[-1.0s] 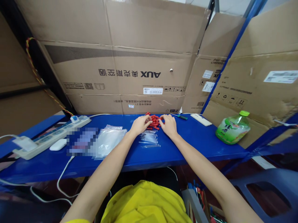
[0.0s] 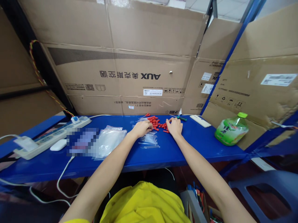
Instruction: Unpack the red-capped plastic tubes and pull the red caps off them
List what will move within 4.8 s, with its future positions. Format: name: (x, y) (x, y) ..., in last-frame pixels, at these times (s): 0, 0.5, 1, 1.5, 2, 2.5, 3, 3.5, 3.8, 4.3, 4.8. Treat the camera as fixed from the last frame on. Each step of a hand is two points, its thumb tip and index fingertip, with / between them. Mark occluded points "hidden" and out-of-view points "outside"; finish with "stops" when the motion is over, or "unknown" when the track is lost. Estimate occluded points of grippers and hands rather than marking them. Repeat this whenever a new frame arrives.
left hand: (151, 129)/(152, 130) (147, 113)/(147, 108) (147, 121)/(147, 122) (151, 122)/(152, 126) (151, 122)/(151, 126) (152, 118)/(149, 127) (151, 121)/(151, 123) (152, 123)/(152, 122) (152, 122)/(153, 121) (152, 122)/(152, 124) (151, 121)/(154, 124)
right hand: (168, 119)/(169, 123) (153, 116)/(152, 114) (147, 118)/(148, 119) (149, 120)/(152, 122) (149, 118)/(152, 122) (149, 117)/(153, 123) (152, 116)/(155, 121) stops

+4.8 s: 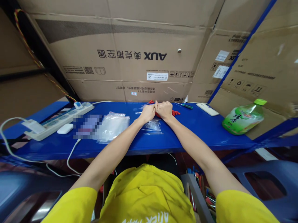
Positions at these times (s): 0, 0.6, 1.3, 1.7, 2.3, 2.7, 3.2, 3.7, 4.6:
left hand: (154, 108)/(157, 111) (157, 108)/(157, 110) (153, 101)/(152, 105) (150, 98)/(149, 102) (152, 106)/(151, 111) (153, 107)/(153, 111) (151, 106)/(151, 107) stops
right hand: (156, 103)/(159, 108) (159, 100)/(161, 107) (157, 100)/(157, 105) (154, 101)/(155, 101) (153, 108)/(153, 107) (154, 108)/(153, 107) (154, 105)/(153, 104) (154, 108)/(153, 108) (154, 107)/(153, 107)

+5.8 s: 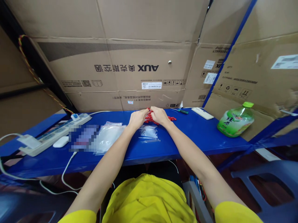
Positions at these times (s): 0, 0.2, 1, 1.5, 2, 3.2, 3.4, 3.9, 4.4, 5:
left hand: (149, 113)/(148, 115) (148, 113)/(147, 115) (147, 109)/(149, 114) (147, 107)/(147, 114) (146, 105)/(147, 106) (144, 108)/(144, 112) (143, 108)/(141, 114) (142, 104)/(140, 113) (141, 103)/(140, 111) (141, 101)/(139, 110)
right hand: (153, 113)/(151, 113) (152, 113)/(150, 113) (149, 107)/(148, 112) (149, 102)/(151, 109) (149, 106)/(150, 107) (146, 112)/(146, 115) (145, 113)/(146, 115) (145, 112)/(147, 113) stops

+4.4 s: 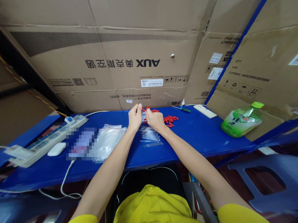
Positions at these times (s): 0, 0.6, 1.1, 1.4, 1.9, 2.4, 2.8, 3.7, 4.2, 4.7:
red-capped clear plastic tube: hidden hidden hidden hidden (152, 111) (156, 111) (155, 110) (160, 107) (158, 108) (158, 108)
left hand: (141, 104)/(140, 113) (141, 103)/(140, 112) (144, 106)/(143, 111) (146, 113)/(148, 113) (150, 116)/(151, 120) (154, 115)/(151, 121) (155, 115)/(152, 120) (156, 116)/(156, 121) (153, 116)/(159, 113) (154, 116)/(154, 119)
right hand: (146, 113)/(147, 113) (146, 113)/(148, 113) (148, 112)/(149, 113) (149, 114)/(149, 114) (151, 109)/(151, 113) (150, 109)/(151, 117) (150, 109)/(151, 115) (155, 105)/(159, 115) (152, 107)/(154, 118) (152, 105)/(153, 118)

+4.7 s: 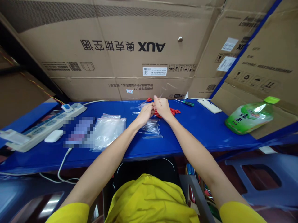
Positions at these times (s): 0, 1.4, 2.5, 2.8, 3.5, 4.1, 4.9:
red-capped clear plastic tube: hidden hidden (138, 103) (139, 103) (146, 102) hidden hidden
left hand: (155, 108)/(155, 110) (159, 104)/(157, 110) (141, 101)/(140, 99) (143, 103)/(139, 101) (145, 98)/(148, 104) (148, 108)/(150, 107) (151, 104)/(153, 101)
right hand: (153, 95)/(154, 109) (156, 93)/(159, 104) (149, 115)/(149, 114) (149, 117)/(147, 117) (147, 108)/(147, 103) (163, 101)/(164, 101) (162, 101)/(162, 103)

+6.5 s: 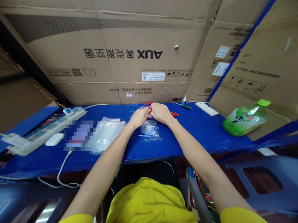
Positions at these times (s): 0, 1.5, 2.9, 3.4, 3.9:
left hand: (150, 111)/(151, 113) (132, 94)/(135, 107) (109, 98)/(113, 106) (144, 100)/(141, 104) (148, 101)/(151, 106)
right hand: (151, 111)/(151, 110) (146, 109)/(146, 109) (157, 104)/(156, 110) (167, 106)/(168, 107) (167, 110)/(169, 110)

